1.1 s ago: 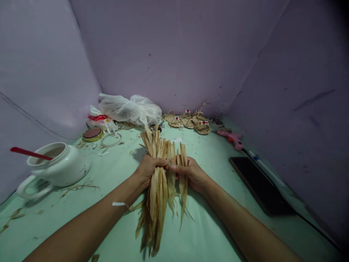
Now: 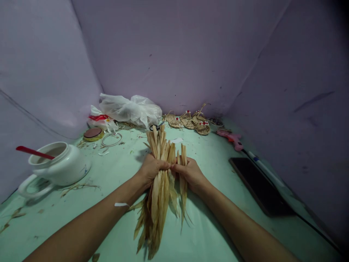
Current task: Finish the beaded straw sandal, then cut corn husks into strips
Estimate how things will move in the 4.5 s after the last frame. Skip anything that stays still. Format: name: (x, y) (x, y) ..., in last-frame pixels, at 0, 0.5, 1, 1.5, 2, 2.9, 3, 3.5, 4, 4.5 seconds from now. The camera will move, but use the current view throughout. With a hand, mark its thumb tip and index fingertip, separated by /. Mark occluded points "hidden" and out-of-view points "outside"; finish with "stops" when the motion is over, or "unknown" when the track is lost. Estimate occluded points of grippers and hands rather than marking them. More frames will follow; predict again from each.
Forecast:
small bunch of corn husk strips: (183, 178) (183, 177) (188, 170) (202, 168) (192, 173) (188, 177) (188, 177) (186, 177) stops
left hand: (171, 167)/(173, 157) (170, 167)/(173, 157) (167, 163)/(166, 160) (171, 166)/(170, 157) (170, 166)/(170, 162) (175, 167)/(178, 156) (176, 169)/(179, 157) (172, 167)/(175, 154) (174, 169)/(175, 155) (175, 170)/(176, 157)
right hand: (170, 167)/(174, 167) (173, 169)/(175, 167) (187, 158)/(186, 156) (196, 151)/(199, 152) (185, 155)/(187, 154) (176, 160)/(180, 162) (176, 161)/(181, 161) (175, 168)/(178, 165) stops

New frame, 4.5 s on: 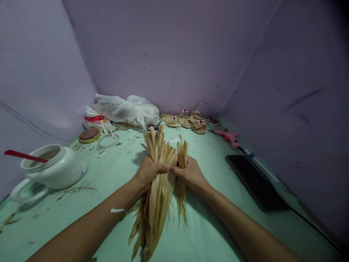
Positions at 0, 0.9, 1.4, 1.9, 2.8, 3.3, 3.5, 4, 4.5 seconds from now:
small bunch of corn husk strips: (182, 178) (216, 159) (186, 179) (188, 178) (186, 180) (185, 177) (187, 178) (186, 178) (182, 177)
right hand: (172, 169)/(173, 166) (205, 145)/(209, 144) (170, 167)/(177, 171) (177, 165)/(180, 164) (169, 167)/(175, 168) (170, 170)/(176, 170) (173, 169)/(179, 171) (173, 168)/(179, 167) (171, 169)/(170, 160)

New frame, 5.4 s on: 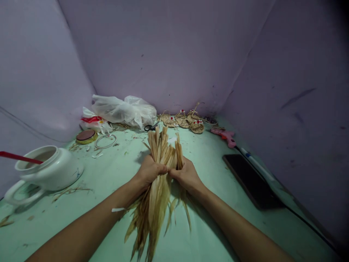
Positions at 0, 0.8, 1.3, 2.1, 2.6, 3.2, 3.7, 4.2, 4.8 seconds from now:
large bundle of dried corn husks: (156, 189) (141, 178) (154, 189) (153, 188) (154, 189) (157, 191) (159, 194) (153, 192) (142, 179)
small bunch of corn husk strips: (181, 178) (184, 180) (187, 181) (189, 182) (188, 183) (187, 184) (186, 185) (187, 183) (252, 159)
left hand: (168, 171)/(169, 160) (157, 159)/(154, 153) (170, 170)/(173, 161) (169, 171)/(172, 158) (165, 169)/(169, 157) (171, 172)/(172, 160) (173, 176)/(176, 163) (171, 175)/(174, 159) (158, 160)/(155, 155)

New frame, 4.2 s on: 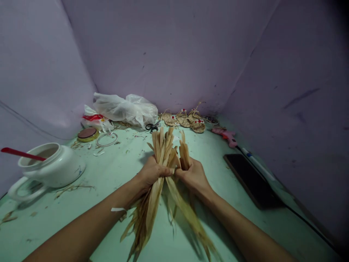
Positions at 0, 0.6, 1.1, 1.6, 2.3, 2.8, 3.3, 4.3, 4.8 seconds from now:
large bundle of dried corn husks: (155, 190) (144, 177) (155, 189) (158, 190) (155, 190) (145, 179) (155, 187) (156, 192) (151, 185)
small bunch of corn husk strips: (189, 182) (254, 158) (189, 185) (189, 185) (187, 185) (230, 152) (193, 183) (188, 186) (194, 178)
left hand: (173, 173)/(176, 158) (160, 158)/(157, 153) (173, 170)/(175, 158) (173, 172)/(175, 159) (169, 172)/(173, 165) (160, 160)/(156, 156) (173, 165)/(172, 156) (172, 174)/(174, 165) (167, 168)/(165, 163)
right hand: (180, 169)/(180, 168) (259, 138)/(264, 135) (169, 172)/(173, 166) (172, 171)/(177, 173) (177, 170)/(179, 171) (229, 141)/(227, 139) (180, 165)/(181, 161) (174, 175)/(180, 178) (186, 160)/(186, 162)

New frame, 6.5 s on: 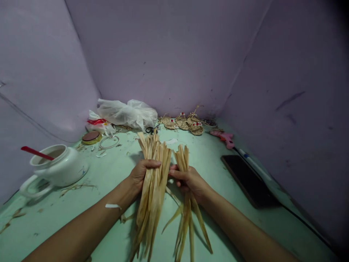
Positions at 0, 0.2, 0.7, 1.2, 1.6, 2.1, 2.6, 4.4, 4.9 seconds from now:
large bundle of dried corn husks: (152, 188) (153, 189) (155, 192) (152, 190) (155, 191) (156, 191) (156, 193) (149, 191) (140, 180)
small bunch of corn husk strips: (186, 189) (185, 192) (185, 191) (186, 187) (186, 189) (185, 189) (184, 191) (188, 189) (195, 173)
left hand: (161, 166)/(171, 164) (162, 167)/(172, 166) (170, 173)/(171, 161) (163, 168)/(164, 165) (169, 173)/(170, 163) (169, 173)/(171, 163) (173, 172)/(174, 166) (163, 172)/(165, 163) (153, 162)/(152, 157)
right hand: (170, 172)/(173, 171) (167, 176)/(171, 173) (167, 174)/(171, 171) (176, 160)/(178, 167) (175, 162)/(183, 171) (171, 169)/(174, 173) (168, 174)/(173, 176) (176, 177)/(176, 171) (190, 159)/(192, 158)

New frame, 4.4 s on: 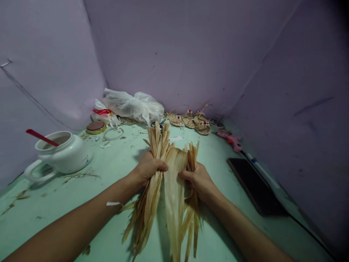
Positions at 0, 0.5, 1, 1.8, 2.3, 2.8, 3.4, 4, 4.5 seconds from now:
large bundle of dried corn husks: (153, 186) (144, 174) (133, 162) (154, 190) (156, 191) (157, 191) (158, 191) (148, 182) (151, 181)
small bunch of corn husk strips: (193, 188) (201, 173) (251, 171) (190, 192) (190, 193) (190, 192) (189, 192) (232, 181) hidden
left hand: (168, 169)/(171, 159) (159, 158)/(158, 152) (144, 148)/(145, 143) (168, 174)/(173, 163) (173, 175)/(177, 162) unknown
right hand: (181, 175)/(182, 169) (197, 158)/(200, 157) (239, 152)/(233, 142) (175, 179)/(177, 171) (180, 175)/(185, 169) (175, 174)/(182, 169) (178, 177)/(179, 171) (231, 156)/(229, 151) unknown

